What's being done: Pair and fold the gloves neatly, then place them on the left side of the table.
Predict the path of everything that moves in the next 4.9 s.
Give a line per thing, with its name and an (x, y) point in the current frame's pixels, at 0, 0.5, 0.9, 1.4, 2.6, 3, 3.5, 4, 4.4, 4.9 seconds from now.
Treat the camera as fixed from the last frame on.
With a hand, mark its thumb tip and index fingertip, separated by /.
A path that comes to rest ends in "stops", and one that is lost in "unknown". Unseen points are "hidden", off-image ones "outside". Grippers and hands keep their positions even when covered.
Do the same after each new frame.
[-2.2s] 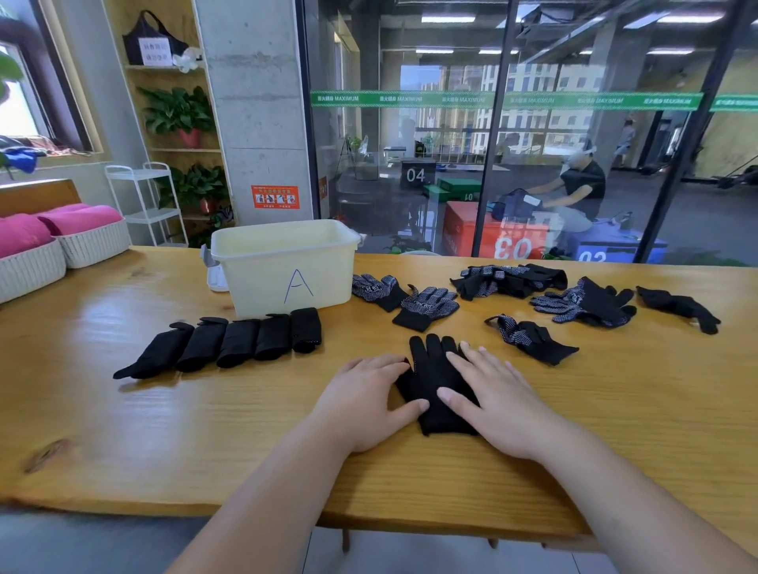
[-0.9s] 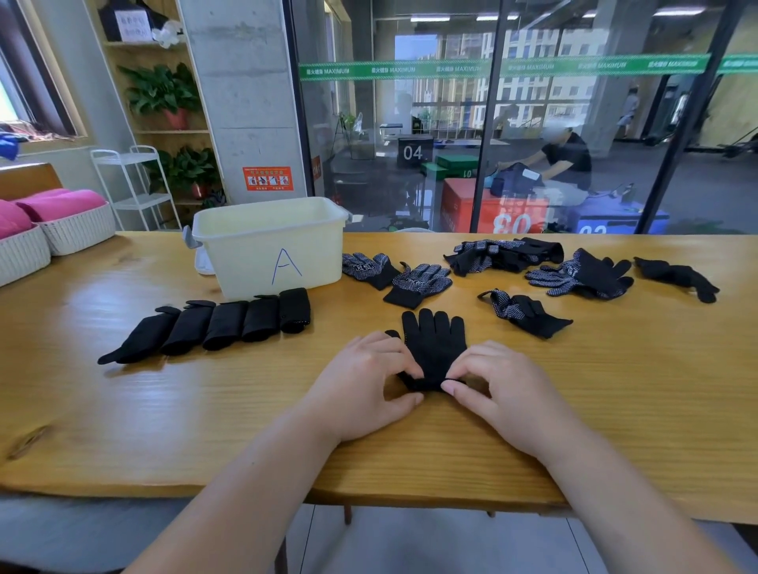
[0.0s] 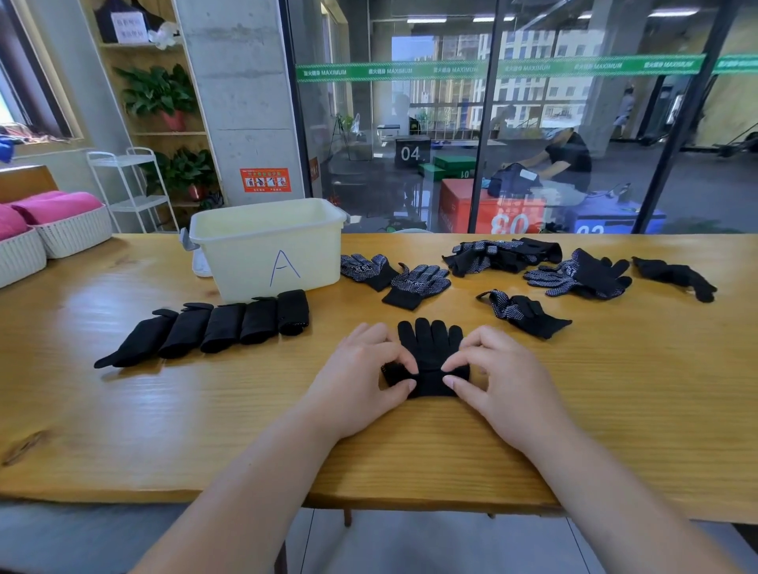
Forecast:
pair of black gloves: (429, 361) (428, 356) (428, 358) (430, 365) (434, 368) (431, 364) (418, 362) (357, 343) (331, 319) (319, 307)
left hand: (414, 382)/(416, 368) (420, 383)/(419, 361) (419, 375)/(418, 334) (409, 366)/(415, 345) (413, 355)/(416, 338) (434, 394)/(431, 337) (402, 356)/(402, 326) (339, 343)/(337, 317) (308, 328)/(298, 308) (308, 328)/(295, 304)
right hand: (446, 381)/(445, 371) (436, 392)/(436, 364) (457, 370)/(450, 354) (454, 369)/(448, 353) (467, 352)/(463, 341) (446, 372)/(433, 336) (449, 366)/(425, 340) (378, 351)/(370, 331) (336, 332)/(340, 308) (323, 320)/(329, 295)

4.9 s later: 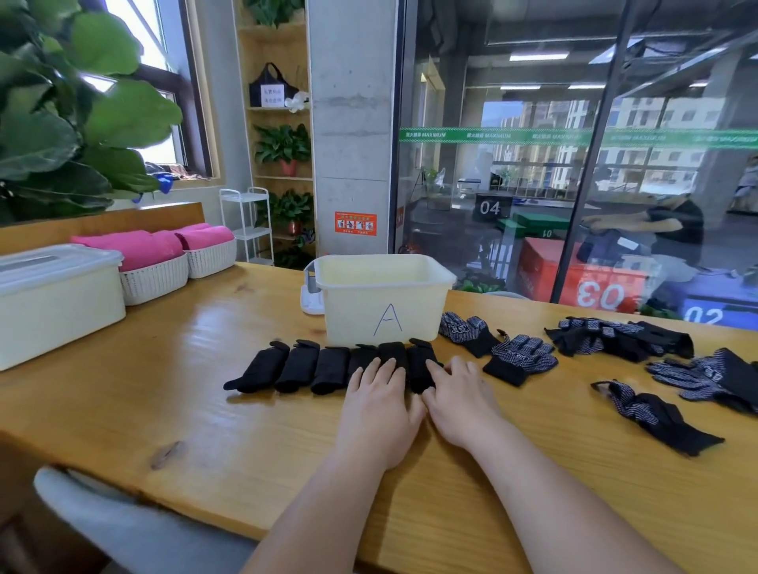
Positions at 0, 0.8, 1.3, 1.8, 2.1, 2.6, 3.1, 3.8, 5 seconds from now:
black dotted-grip glove: (659, 418) (659, 418) (650, 409) (636, 417) (632, 421) (636, 402) (631, 355) (624, 428) (620, 437)
black dotted-grip glove: (520, 357) (520, 357) (520, 357) (520, 357) (520, 357) (520, 357) (520, 357) (520, 357) (526, 387)
left hand: (416, 388)/(401, 360) (519, 409)/(503, 375) (586, 434)/(566, 390) (581, 432)/(569, 399) (581, 428)/(569, 401) (549, 395)/(543, 374) (546, 391)/(540, 375) (549, 412)/(528, 376) (536, 402)/(540, 403)
right hand: (427, 381)/(432, 355) (564, 421)/(573, 388) (630, 435)/(651, 391) (635, 446)/(626, 425) (640, 452)/(623, 430) (667, 348)/(650, 330) (659, 381)/(647, 368) (588, 436)/(591, 411) (631, 422)/(607, 438)

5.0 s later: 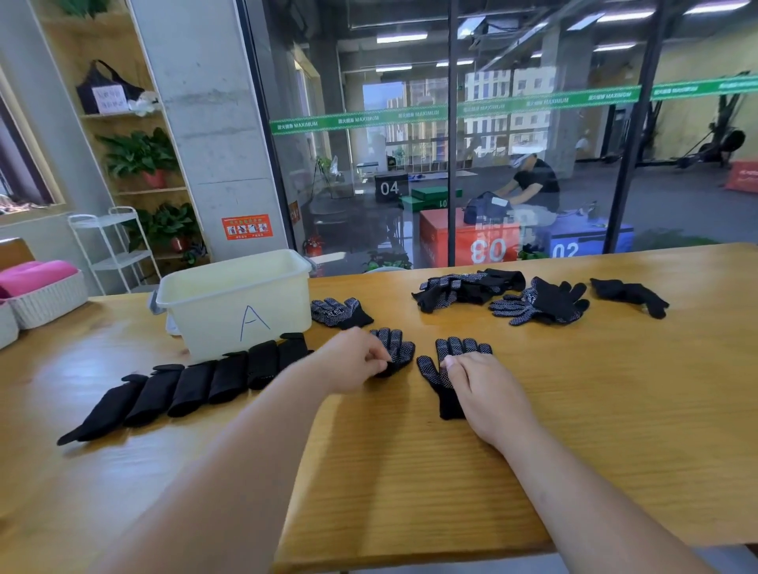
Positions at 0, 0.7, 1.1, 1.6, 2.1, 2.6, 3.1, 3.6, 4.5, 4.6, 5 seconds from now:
black dotted-grip glove: (452, 373) (452, 373) (451, 368) (441, 396) (444, 403) (438, 400) (403, 400) stops
black dotted-grip glove: (388, 352) (369, 315) (364, 372) (359, 400) (352, 410) (348, 407) (429, 431) (451, 415) (490, 400) (485, 404) (454, 363)
left hand: (384, 363)/(390, 363) (372, 312)/(377, 311) (391, 405)/(379, 366) (391, 411)/(380, 375) (382, 453)/(383, 430) (364, 440)/(364, 438) (425, 393)/(429, 398) (432, 428)/(422, 377) (394, 419)/(375, 385) (392, 422)/(374, 384) (393, 424)/(369, 374)
right hand: (452, 358)/(445, 376) (455, 356)/(450, 378) (431, 385)/(433, 358) (420, 428)/(418, 387) (441, 438)/(427, 430) (448, 438)/(427, 428) (436, 421)/(432, 394) (484, 393)/(473, 381) (539, 382)/(527, 375) (529, 382)/(518, 373) (475, 332)/(467, 305)

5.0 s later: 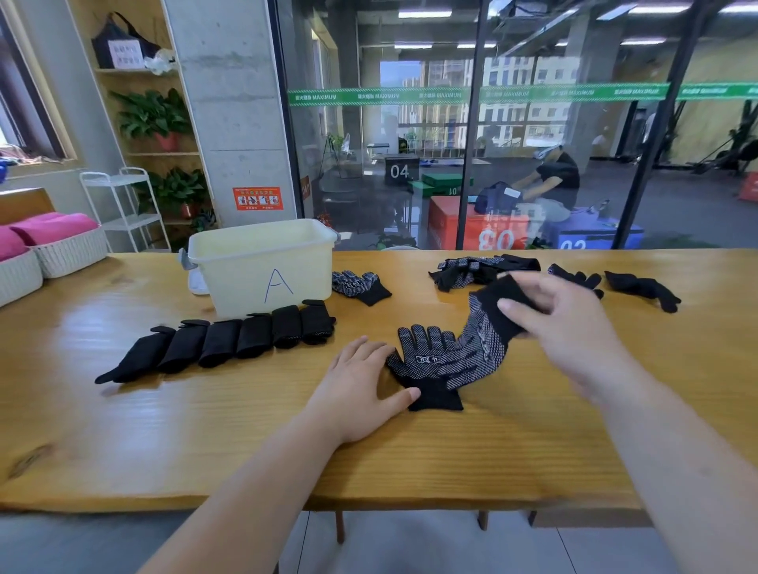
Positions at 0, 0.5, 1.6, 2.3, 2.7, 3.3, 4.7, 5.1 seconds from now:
black dotted-grip glove: (428, 369) (428, 369) (428, 369) (428, 369) (428, 369) (422, 368) (424, 365) (419, 385)
black dotted-grip glove: (483, 333) (445, 300) (420, 358) (420, 361) (421, 360) (422, 362) (423, 358) (417, 379)
left hand: (417, 387)/(393, 341) (418, 388)/(386, 331) (420, 393)/(380, 321) (424, 401)/(381, 322) (425, 402)/(383, 323) (424, 392)/(398, 352) (380, 354)/(366, 323) (372, 348)/(369, 328)
right hand: (505, 305)/(500, 278) (448, 246)/(437, 232) (433, 386)/(421, 371) (429, 398)/(412, 387) (432, 404)/(419, 395) (437, 398)/(434, 386) (390, 340)/(407, 315) (376, 360)/(392, 331)

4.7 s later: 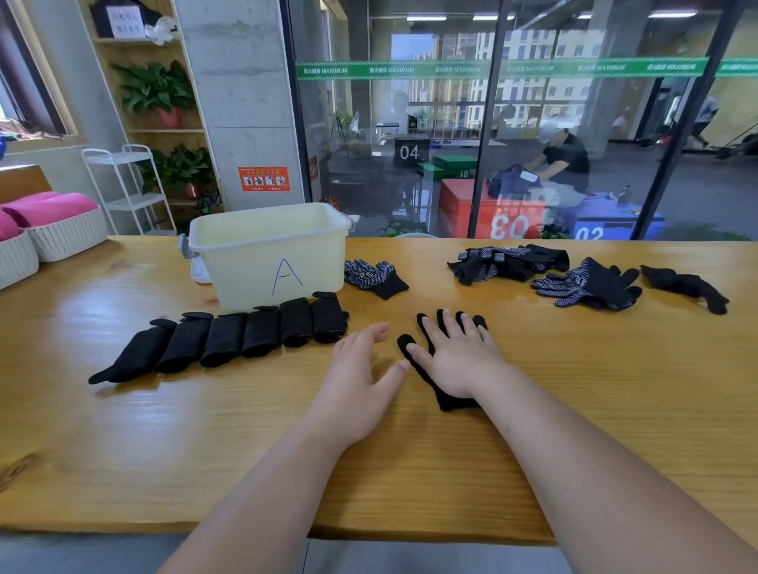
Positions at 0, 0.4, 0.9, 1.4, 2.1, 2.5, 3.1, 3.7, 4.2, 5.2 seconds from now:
black dotted-grip glove: (445, 367) (441, 391) (438, 385) (443, 385) (444, 374) (442, 367) (442, 365) (442, 375) (438, 368) (441, 376)
black dotted-grip glove: (445, 361) (441, 385) (438, 380) (443, 380) (444, 370) (442, 364) (443, 362) (443, 373) (438, 366) (441, 375)
left hand: (402, 359)/(386, 323) (393, 352)/(388, 328) (437, 392)/(421, 356) (439, 403)/(430, 361) (434, 410)/(432, 409) (439, 416)/(432, 386) (423, 395)/(424, 386) (423, 388)/(420, 363) (426, 387)/(425, 376) (415, 372)/(413, 349)
right hand: (410, 341)/(428, 312) (396, 365)/(412, 330) (443, 385)/(444, 349) (463, 395)/(456, 360) (464, 420)/(463, 407) (465, 403)/(462, 400) (463, 408)/(461, 388) (462, 395)/(468, 368) (465, 388)/(456, 379) (468, 378)/(468, 355)

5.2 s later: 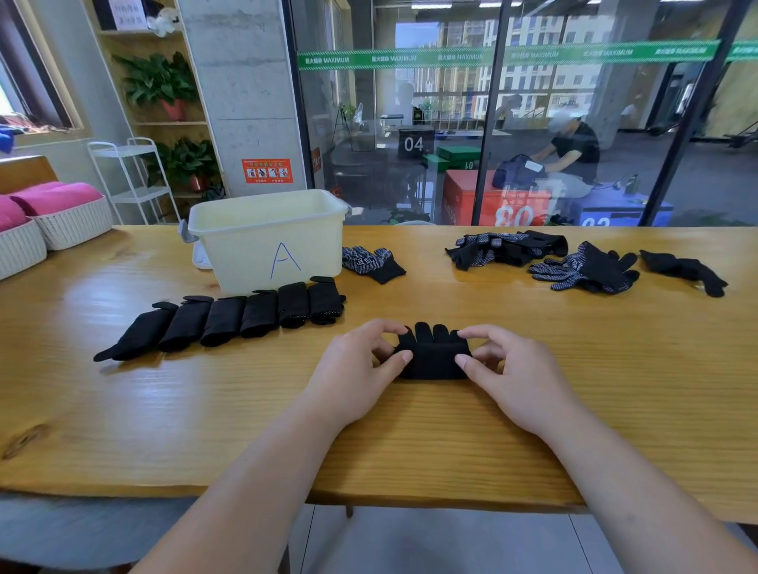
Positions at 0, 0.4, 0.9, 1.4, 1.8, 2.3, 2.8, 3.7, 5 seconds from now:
black dotted-grip glove: (432, 354) (431, 350) (431, 354) (434, 355) (443, 352) (437, 356) (414, 367) (210, 391) (105, 392)
black dotted-grip glove: (432, 353) (431, 350) (431, 354) (434, 355) (443, 352) (437, 356) (414, 367) (210, 391) (105, 392)
left hand: (406, 349)/(405, 327) (404, 353)/(411, 345) (403, 345)/(404, 320) (403, 342)/(410, 325) (434, 383)/(431, 331) (424, 372)/(426, 333) (396, 350)/(399, 330) (153, 378)/(162, 359) (104, 364)/(108, 349)
right hand: (458, 355)/(459, 334) (469, 359)/(447, 349) (461, 357)/(452, 342) (469, 349)/(464, 338) (465, 351)/(454, 323) (459, 360)/(443, 335) (436, 368)/(416, 348) (214, 392)/(219, 357) (159, 367)/(181, 345)

